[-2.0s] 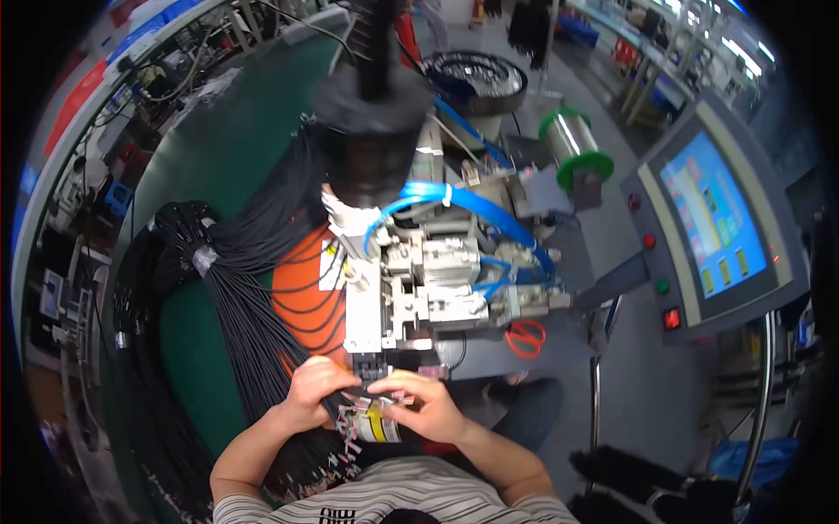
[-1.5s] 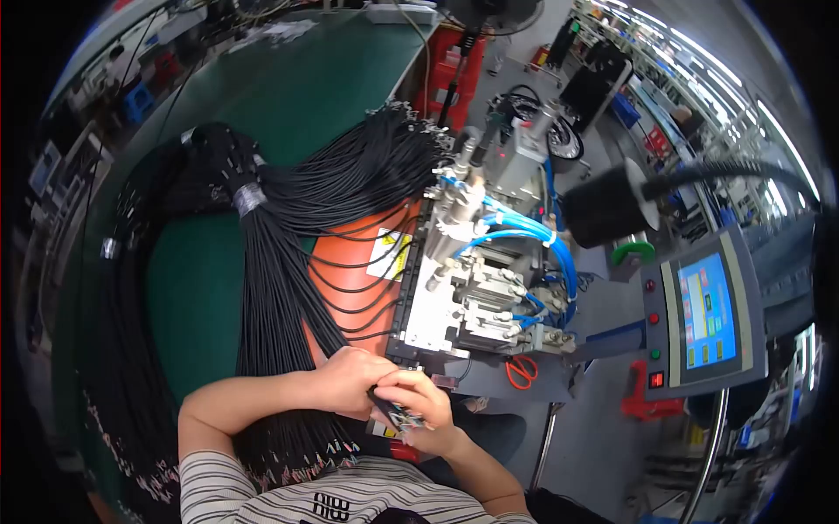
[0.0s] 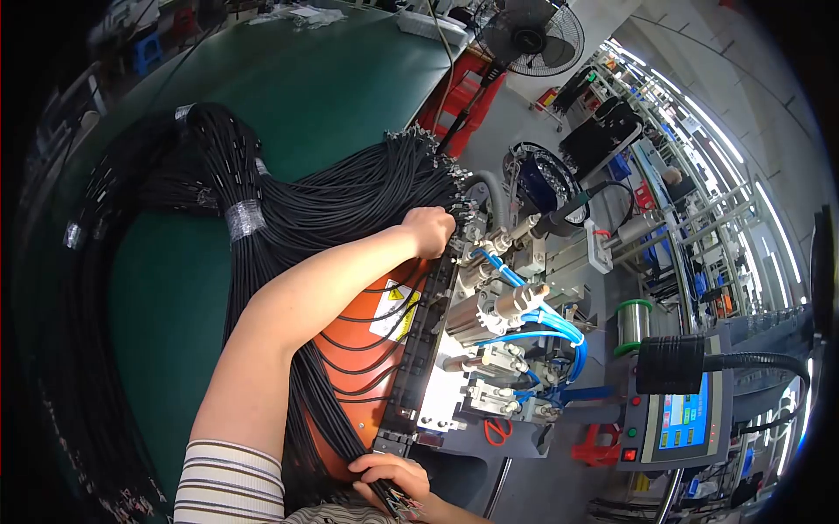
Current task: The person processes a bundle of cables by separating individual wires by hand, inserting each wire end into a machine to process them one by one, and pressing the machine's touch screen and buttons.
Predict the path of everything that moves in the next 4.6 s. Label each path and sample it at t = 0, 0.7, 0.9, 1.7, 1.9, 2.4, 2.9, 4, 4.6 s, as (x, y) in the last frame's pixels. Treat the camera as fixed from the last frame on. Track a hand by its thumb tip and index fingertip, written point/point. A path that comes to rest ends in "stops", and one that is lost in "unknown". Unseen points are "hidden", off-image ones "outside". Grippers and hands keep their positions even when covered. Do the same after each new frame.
bunch of black cables: (354, 455) (353, 457) (351, 454) (357, 458) (369, 465) (376, 472) (396, 477) (389, 470) (397, 471)
black cable: (422, 262) (408, 242) (400, 233) (368, 173) hidden hidden hidden hidden hidden
black cable: hidden hidden hidden hidden hidden (404, 451) (420, 453) stops
left hand: (436, 240)/(437, 241) (431, 211)/(435, 199) (426, 164)/(429, 167) (417, 122)/(406, 111) (415, 362)/(402, 340) (370, 474)/(393, 455) (414, 464)/(416, 457) (396, 470)/(421, 453) (409, 470)/(414, 462)
right hand: (353, 482)/(365, 477) (352, 482)/(363, 475) (353, 481)/(363, 475) (353, 482)/(362, 478) (360, 486)/(375, 479) (419, 467)/(427, 435) (430, 450)/(428, 445) (422, 456)/(425, 450) (440, 453)/(420, 446)

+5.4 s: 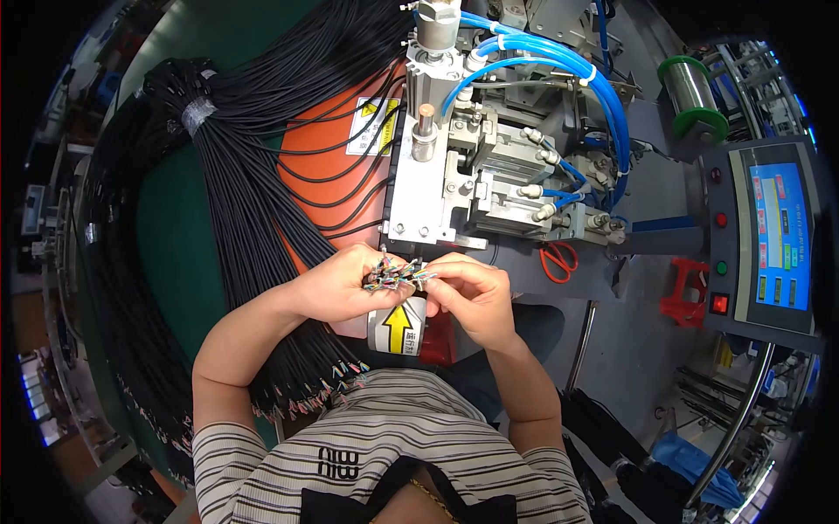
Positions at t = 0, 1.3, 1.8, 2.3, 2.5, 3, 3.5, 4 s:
bunch of black cables: (375, 279) (404, 322) (409, 319) (407, 316) (409, 314) (370, 300) (364, 315) (368, 303)
black cable: (417, 278) (421, 266) (424, 265) (423, 261) (425, 263) (402, 254) (366, 241) (366, 241)
left hand: (405, 301)/(399, 297) (395, 300)/(424, 268) (399, 300)/(424, 270) (403, 294)/(419, 266) (403, 296)/(421, 268) (366, 281)/(383, 257) (390, 315)/(390, 288) (378, 313)/(406, 284)
right hand: (429, 286)/(419, 275) (432, 277)/(436, 271) (437, 276)/(439, 271) (438, 267)/(438, 259) (438, 273)/(442, 268) (439, 272)/(445, 267) (422, 299)/(419, 279) (446, 280)/(424, 271)

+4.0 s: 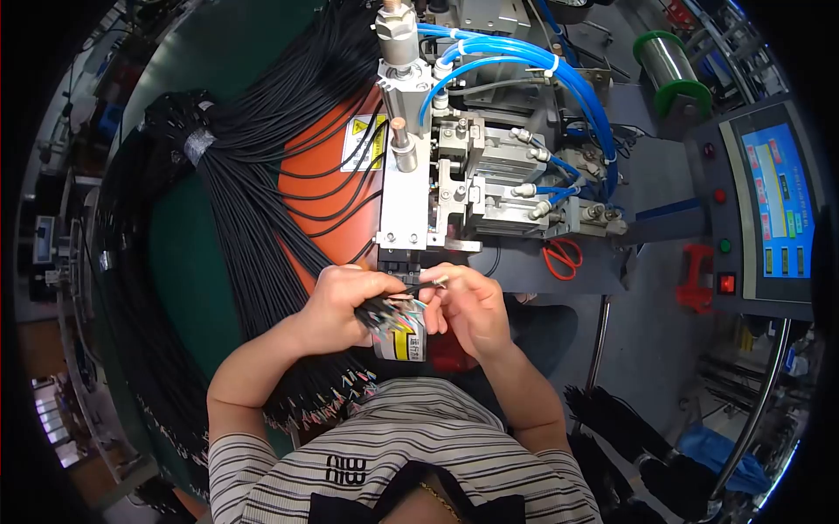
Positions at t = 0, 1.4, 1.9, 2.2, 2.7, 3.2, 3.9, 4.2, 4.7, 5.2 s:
bunch of black cables: (368, 312) (360, 313) (352, 311) (365, 300) (398, 326) (409, 326) (363, 302) (374, 309) (379, 313) (390, 318)
black cable: (418, 287) (404, 294) (403, 299) (404, 293) (416, 275) (419, 270) (383, 257) (363, 246) stops
black cable: hidden hidden hidden hidden hidden hidden hidden (404, 291) (418, 277) (408, 281)
left hand: (380, 321)/(403, 291) (386, 328)/(395, 309) (386, 322)/(391, 313) (390, 322)/(387, 315) (394, 306)/(414, 275) (399, 306)/(423, 273) (362, 285)/(372, 261) (390, 306)/(395, 282) (408, 303)/(410, 281) (414, 308)/(410, 284)
right hand: (440, 284)/(419, 277) (421, 300)/(405, 287) (414, 302)/(398, 292) (416, 297)/(408, 292) (431, 283)/(437, 284) (435, 280)/(440, 276) (441, 278)/(443, 271) (425, 306)/(414, 276) (435, 273)/(418, 270) (415, 304)/(413, 272)

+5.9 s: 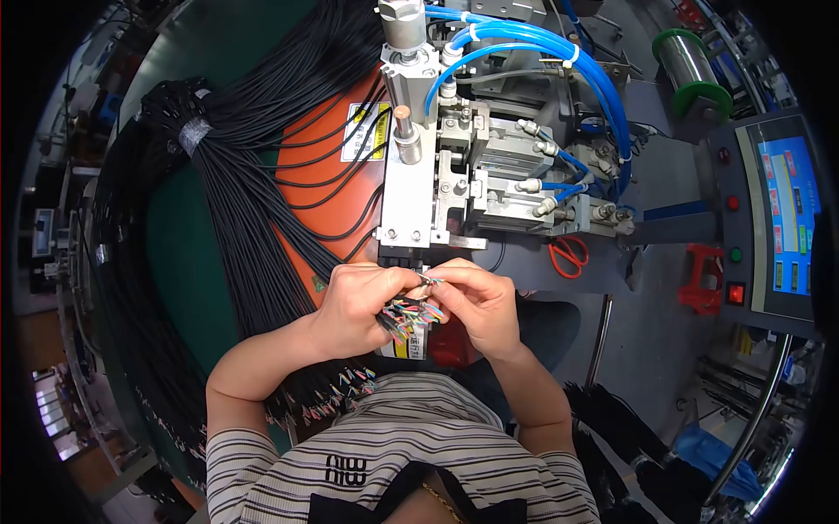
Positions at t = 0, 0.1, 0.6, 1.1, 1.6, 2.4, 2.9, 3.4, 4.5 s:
bunch of black cables: (387, 316) (382, 310) (375, 289) (374, 289) (403, 327) (396, 322) (405, 325) (403, 316) (378, 307)
black cable: (423, 280) (424, 281) (422, 294) (423, 294) (421, 287) (421, 271) (422, 268) (422, 268) (362, 244)
left hand: (413, 308)/(415, 287) (408, 308)/(417, 289) (405, 308)/(408, 302) (405, 308)/(408, 300) (410, 315)/(410, 298) (392, 306)/(415, 271) (397, 305)/(418, 275) (393, 299)/(415, 273) (408, 290)/(409, 273)
right hand: (435, 291)/(424, 277) (435, 290)/(424, 278) (436, 298)/(423, 290) (434, 297)/(425, 291) (429, 288)/(435, 284) (432, 276)/(438, 276) (434, 282)/(437, 272) (435, 273)/(437, 273) (432, 279)/(430, 256)

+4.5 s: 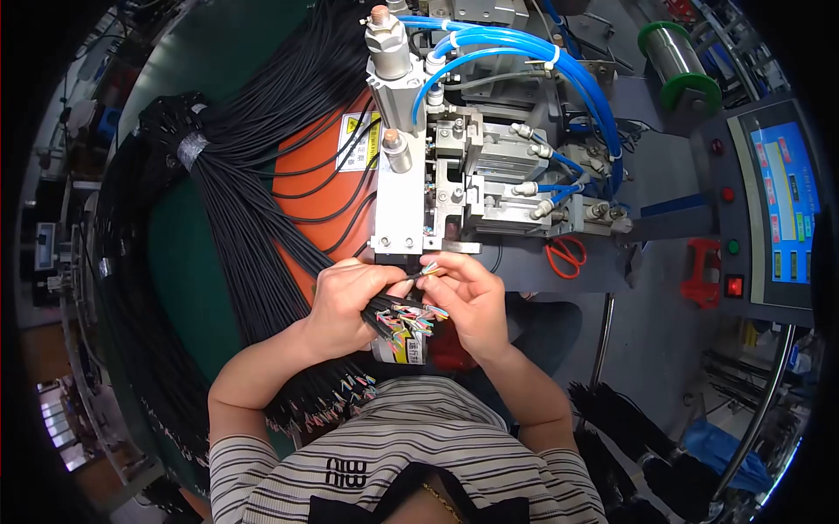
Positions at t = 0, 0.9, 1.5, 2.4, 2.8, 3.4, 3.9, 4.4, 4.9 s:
bunch of black cables: (375, 313) (385, 324) (379, 319) (390, 329) (392, 324) (392, 325) (412, 326) (377, 317) (364, 324)
left hand: (404, 296)/(404, 280) (410, 310)/(408, 287) (403, 313)/(405, 289) (406, 311)/(401, 295) (401, 310)/(402, 290) (391, 311)/(413, 276) (399, 311)/(414, 282) (372, 302)/(392, 275) (392, 311)/(386, 291)
right hand: (428, 284)/(424, 262) (436, 290)/(424, 268) (432, 283)/(426, 271) (425, 290)/(423, 285) (427, 298)/(430, 285) (430, 284)/(431, 279) (431, 280)/(434, 274) (429, 276)/(433, 275) (427, 308)/(420, 277)

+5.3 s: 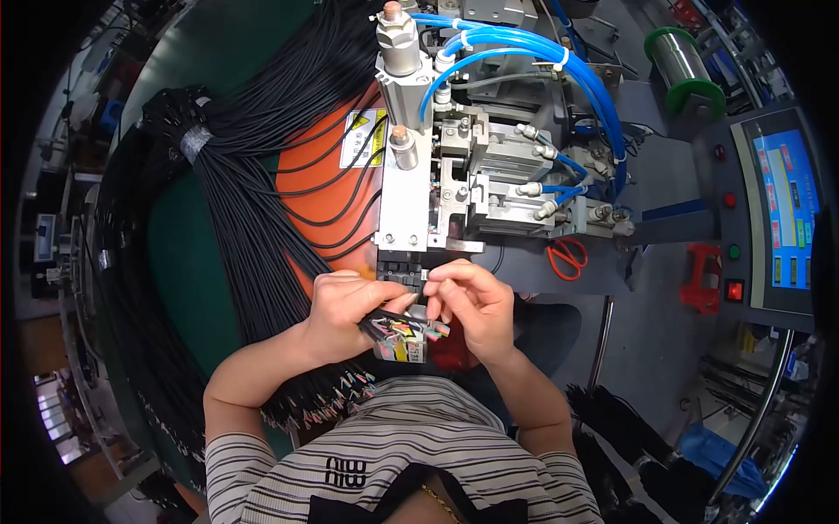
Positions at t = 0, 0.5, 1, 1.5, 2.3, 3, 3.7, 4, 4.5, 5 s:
bunch of black cables: (374, 324) (369, 312) (391, 331) (391, 327) (376, 308) (397, 322) stops
black cable: (413, 290) (419, 289) (429, 291) (425, 292) (422, 291) (421, 277) stops
left hand: (402, 310)/(403, 293) (403, 309)/(407, 286) (408, 309)/(419, 284) (413, 315)/(419, 293) (408, 318)/(409, 303) (394, 307)/(412, 275) (397, 308)/(418, 275) stops
right hand: (434, 302)/(429, 272) (428, 299)/(417, 277) (443, 282)/(432, 272) (435, 290)/(426, 280) (432, 292)/(421, 282) (437, 282)/(438, 281) stops

